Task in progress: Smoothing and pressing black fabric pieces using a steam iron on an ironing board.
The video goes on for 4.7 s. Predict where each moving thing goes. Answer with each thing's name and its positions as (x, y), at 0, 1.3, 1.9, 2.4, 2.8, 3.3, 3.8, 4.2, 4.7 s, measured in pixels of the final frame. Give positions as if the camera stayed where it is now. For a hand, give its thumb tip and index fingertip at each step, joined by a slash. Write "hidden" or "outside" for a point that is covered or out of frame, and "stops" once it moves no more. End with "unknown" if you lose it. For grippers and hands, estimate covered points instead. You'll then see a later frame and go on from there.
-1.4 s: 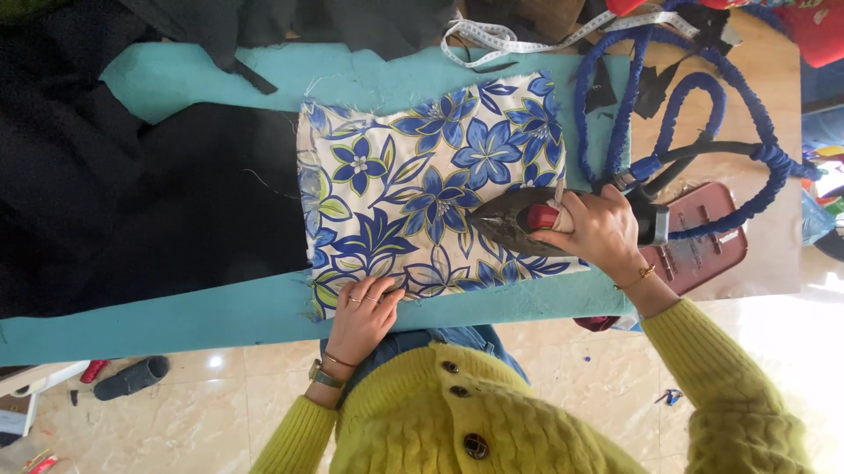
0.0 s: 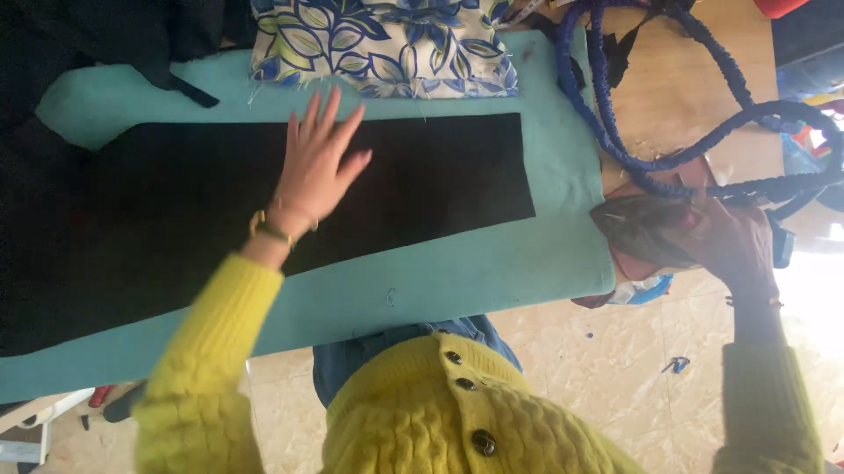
steam iron with red handle: (666, 230) (435, 365) stops
black trousers: (185, 217) (97, 255) (105, 237) (77, 234) (71, 250) (37, 248) (141, 206) (250, 217) (240, 227)
left hand: (367, 150)/(359, 100) (141, 300)/(115, 278) (220, 227)/(200, 207) (149, 253)/(124, 243) (50, 329)/outside outside (97, 287)/(57, 278) (141, 302)/(111, 284) (158, 195)/(138, 185)
right hand: (674, 223)/(694, 203) (436, 151)/(436, 138) (292, 281)/(287, 269) (349, 198)/(354, 176) (110, 163)/(59, 156) outside (274, 238)/(224, 195) (392, 249)/(381, 223) (209, 221)/(181, 233)

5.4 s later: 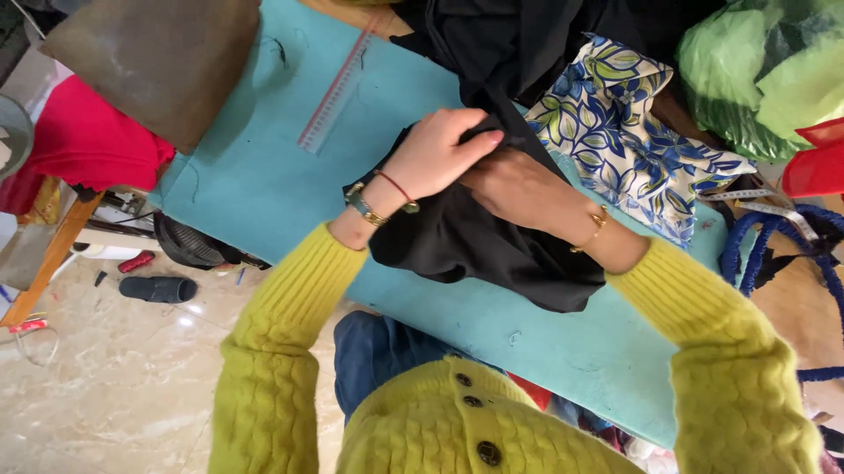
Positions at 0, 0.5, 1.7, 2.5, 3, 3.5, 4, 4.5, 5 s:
black trousers: (468, 234) (490, 234) (489, 215) (446, 223) (472, 17) (383, 123) (389, 158) (388, 166) (377, 186)
left hand: (498, 133)/(474, 153) (590, 151)/(580, 166) (460, 152)/(459, 139) (360, 121)/(357, 111) unknown
right hand: (469, 185)/(462, 186) (483, 204)/(477, 197) (567, 176)/(527, 164) (608, 99)/(612, 104) outside (722, 243)/(736, 242) (718, 284)/(717, 296) (709, 303)/(710, 321) (696, 322)/(706, 317)

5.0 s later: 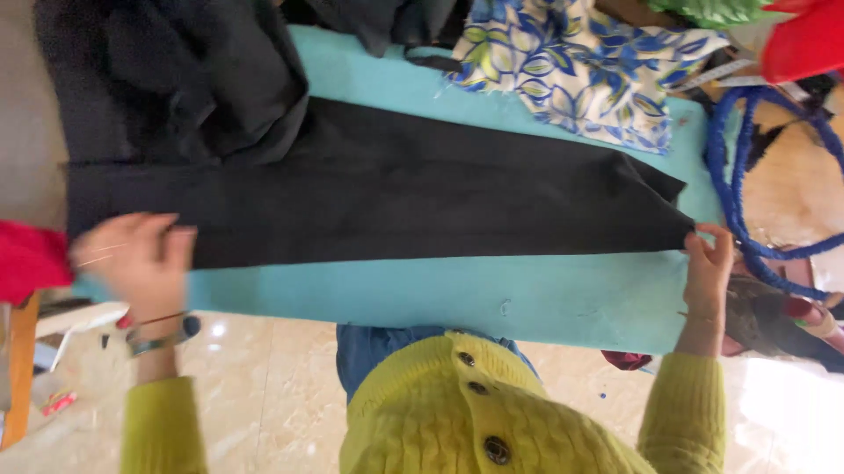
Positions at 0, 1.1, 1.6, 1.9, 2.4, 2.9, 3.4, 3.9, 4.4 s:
black trousers: (323, 184) (320, 168) (321, 160) outside (330, 142) (331, 186) (353, 168) (339, 166) (337, 178)
left hand: (181, 229)/(165, 220) (228, 228)/(222, 223) (159, 149)/(168, 158) outside (225, 218)/(225, 214) (240, 278)/(238, 268) (213, 246)/(158, 267) (190, 236)/(186, 249) (184, 256)/(183, 266)
right hand: (690, 235)/(700, 228) (753, 230)/(762, 225) (791, 159)/(798, 152) unknown

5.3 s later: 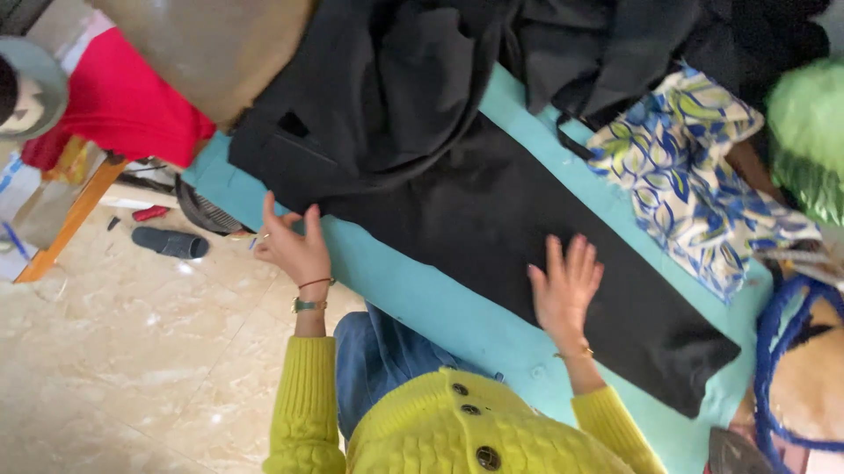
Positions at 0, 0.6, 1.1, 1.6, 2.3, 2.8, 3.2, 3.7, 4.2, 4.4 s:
black trousers: (442, 191) (440, 194) (458, 204) (453, 202) (453, 202) (444, 211) (446, 199) (439, 200) (446, 199) (446, 199)
left hand: (312, 209)/(268, 197) (300, 211)/(261, 192) (338, 225)/(311, 204) (390, 234)/(385, 198) (361, 252)/(358, 232) (339, 214)/(336, 222) (322, 221)/(319, 226) (317, 214)/(284, 213) (435, 236)/(442, 221) (438, 246)/(446, 212)
right hand: (531, 267)/(552, 237) (716, 370)/(710, 387) (728, 371)/(753, 375) (645, 387)/(678, 371) (550, 358)/(557, 342) (538, 339)/(537, 326) (464, 323)/(464, 296) (405, 323)/(398, 272) (427, 316)/(426, 271) (543, 320)/(564, 289)

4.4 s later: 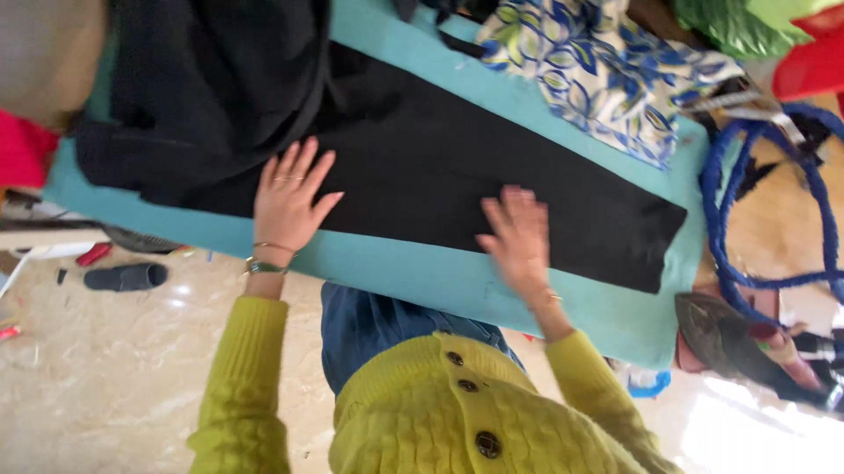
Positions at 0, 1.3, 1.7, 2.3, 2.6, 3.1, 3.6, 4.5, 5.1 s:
steam iron with red handle: (754, 345) (754, 345) (754, 345) (754, 345) (754, 345) (754, 345) (754, 345) (700, 328) (485, 244)
left hand: (342, 192)/(334, 154) (519, 279)/(535, 245) (498, 260)/(517, 227) (523, 244)/(541, 212) (527, 209)/(541, 175) (512, 199)/(525, 174) (485, 289)/(496, 250) (345, 261)/(333, 222) (292, 247)/(280, 209)
right hand: (480, 238)/(488, 201) (593, 287)/(605, 256) (610, 294)/(624, 264) (587, 265)/(603, 236) (619, 237)/(635, 209) (645, 225)/(674, 200) (546, 296)/(554, 261) (701, 314)/(725, 294) (448, 249)/(470, 231)

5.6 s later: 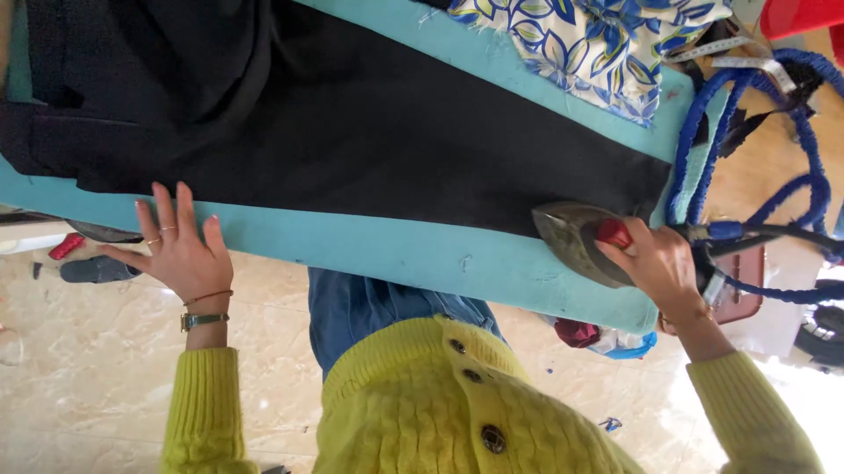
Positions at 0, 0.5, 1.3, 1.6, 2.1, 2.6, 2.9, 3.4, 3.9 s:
steam iron with red handle: (617, 248) (486, 199) (297, 159) (280, 161) (313, 199) (215, 201) (331, 191) (414, 149) (379, 131)
left hand: (216, 218)/(185, 183) (228, 194)/(188, 166) (181, 198)/(134, 182) (180, 200)/(136, 182) (152, 187)/(123, 202) (143, 192)/(117, 199) (131, 186)/(93, 196) (220, 40)/(206, 25) (274, 113)/(235, 76)
right hand: (602, 244)/(629, 230) (462, 208)/(489, 184) (275, 171)/(291, 132) (260, 184)/(275, 139) (297, 224)/(318, 188) (182, 213)/(195, 179) (307, 209)/(328, 173) (390, 160)/(418, 125) (346, 155)/(365, 118)

